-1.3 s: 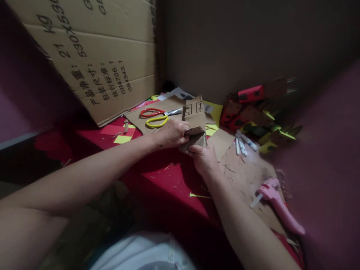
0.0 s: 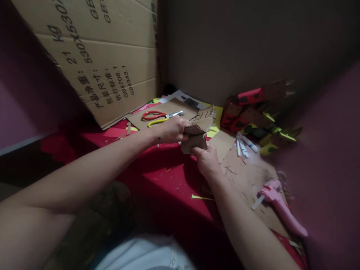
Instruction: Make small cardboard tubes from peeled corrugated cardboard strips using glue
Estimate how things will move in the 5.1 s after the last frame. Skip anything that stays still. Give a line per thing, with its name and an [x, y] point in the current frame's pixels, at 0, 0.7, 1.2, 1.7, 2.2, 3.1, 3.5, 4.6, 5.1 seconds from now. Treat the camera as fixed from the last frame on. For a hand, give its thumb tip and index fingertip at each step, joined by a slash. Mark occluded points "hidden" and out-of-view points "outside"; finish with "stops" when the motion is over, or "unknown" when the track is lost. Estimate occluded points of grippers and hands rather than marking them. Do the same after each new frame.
left hand: [187, 136]/[191, 138] [194, 138]/[197, 140] [196, 132]/[195, 136] [196, 140]/[196, 140] [195, 136]/[196, 136] [195, 138]/[193, 140] [191, 137]/[195, 138] [190, 138]/[192, 140] [192, 143]/[195, 134]
right hand: [192, 150]/[192, 145] [194, 144]/[196, 139] [194, 143]/[196, 139] [193, 145]/[194, 139] [192, 146]/[192, 143] [193, 148]/[189, 144] [191, 148]/[188, 146] [190, 151]/[189, 138] [198, 143]/[196, 142]

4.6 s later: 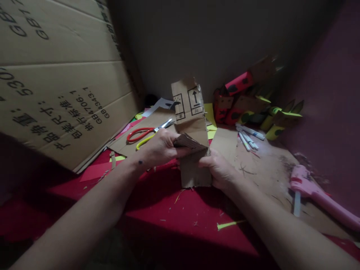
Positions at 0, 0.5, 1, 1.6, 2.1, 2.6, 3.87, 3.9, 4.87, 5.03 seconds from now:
corrugated cardboard strip: [191, 129] [200, 137] [200, 143] [194, 137] [197, 140] [194, 138] [193, 135] [192, 132] [186, 139] [185, 136]
left hand: [192, 150]/[193, 151] [195, 155]/[195, 143] [195, 156]/[198, 155] [191, 150]/[184, 154] [193, 150]/[195, 147] [191, 149]/[187, 151] [191, 145]/[193, 143] [191, 145]/[192, 143] unknown
right hand: [196, 166]/[189, 150] [203, 152]/[199, 151] [200, 157]/[198, 150] [199, 156]/[198, 152] [198, 155]/[197, 151] [198, 156]/[196, 151] [193, 160]/[191, 155] [193, 161]/[191, 155] [189, 166]/[188, 160] [188, 166]/[188, 163]

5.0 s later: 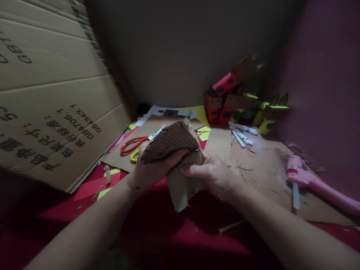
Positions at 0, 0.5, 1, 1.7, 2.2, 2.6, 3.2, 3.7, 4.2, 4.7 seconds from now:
corrugated cardboard strip: [175, 141] [179, 144] [172, 144] [181, 138] [191, 128] [193, 126] [196, 125] [198, 125] [199, 127] [197, 132]
left hand: [185, 151]/[184, 153] [189, 158]/[186, 153] [183, 157]/[186, 150] [176, 146]/[166, 92] [173, 154]/[174, 164] [183, 150]/[179, 157] [196, 148]/[191, 152] [197, 146]/[195, 152] [200, 149]/[204, 149] [198, 148]/[211, 142]
right hand: [181, 171]/[181, 168] [178, 176]/[178, 171] [178, 177]/[177, 172] [185, 166]/[184, 162] [188, 167]/[183, 167] [192, 159]/[186, 160] [197, 161]/[195, 160] [199, 164]/[199, 162] [195, 164]/[188, 161] [200, 163]/[197, 161]

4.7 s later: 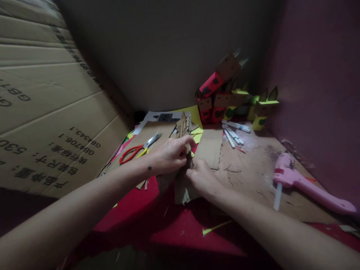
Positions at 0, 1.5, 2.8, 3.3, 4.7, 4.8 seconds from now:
corrugated cardboard strip: [181, 143] [163, 163] [165, 170] [166, 165] [183, 156] [179, 162]
left hand: [182, 158]/[195, 150] [176, 157]/[190, 149] [176, 167]/[185, 155] [164, 158]/[170, 145] [174, 177]/[184, 156] [173, 177]/[181, 155]
right hand: [185, 172]/[183, 171] [186, 161]/[189, 171] [183, 177]/[174, 161] [188, 173]/[182, 156] unknown

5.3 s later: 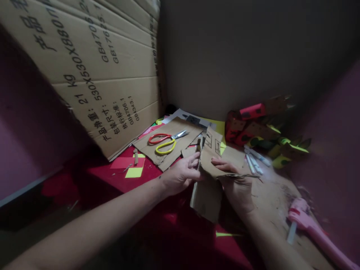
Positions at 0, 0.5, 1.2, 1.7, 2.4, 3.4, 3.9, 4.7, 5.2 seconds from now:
corrugated cardboard strip: [212, 160] [219, 150] [211, 158] [211, 156] [215, 158] [217, 159] [215, 159] [213, 157] [211, 158]
right hand: [215, 171]/[216, 169] [209, 160]/[209, 165] [207, 170]/[210, 174] [209, 171]/[210, 180] [211, 172]/[213, 181] [213, 173]/[216, 180] [211, 174]/[216, 183] [207, 171]/[212, 178] [208, 170]/[214, 177]

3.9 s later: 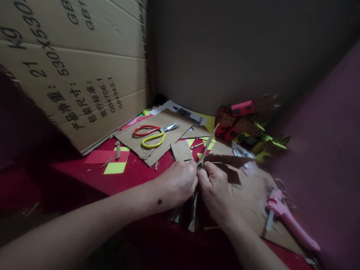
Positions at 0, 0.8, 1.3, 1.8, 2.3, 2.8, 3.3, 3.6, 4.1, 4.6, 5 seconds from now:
corrugated cardboard strip: [206, 154] [204, 152] [202, 153] [208, 180] [204, 154] [217, 150] [203, 173] [198, 175] [202, 182] [202, 185] [201, 181]
left hand: [194, 173]/[195, 177] [188, 176]/[190, 174] [187, 178]/[190, 172] unknown
right hand: [202, 169]/[206, 179] [198, 166]/[203, 174] [199, 165]/[205, 173] [218, 164]/[219, 167] [215, 147]/[216, 131] [221, 145]/[216, 139] [203, 168]/[198, 159] [202, 173]/[195, 164] [207, 160]/[203, 154] [214, 157]/[212, 147] [208, 164]/[208, 152]

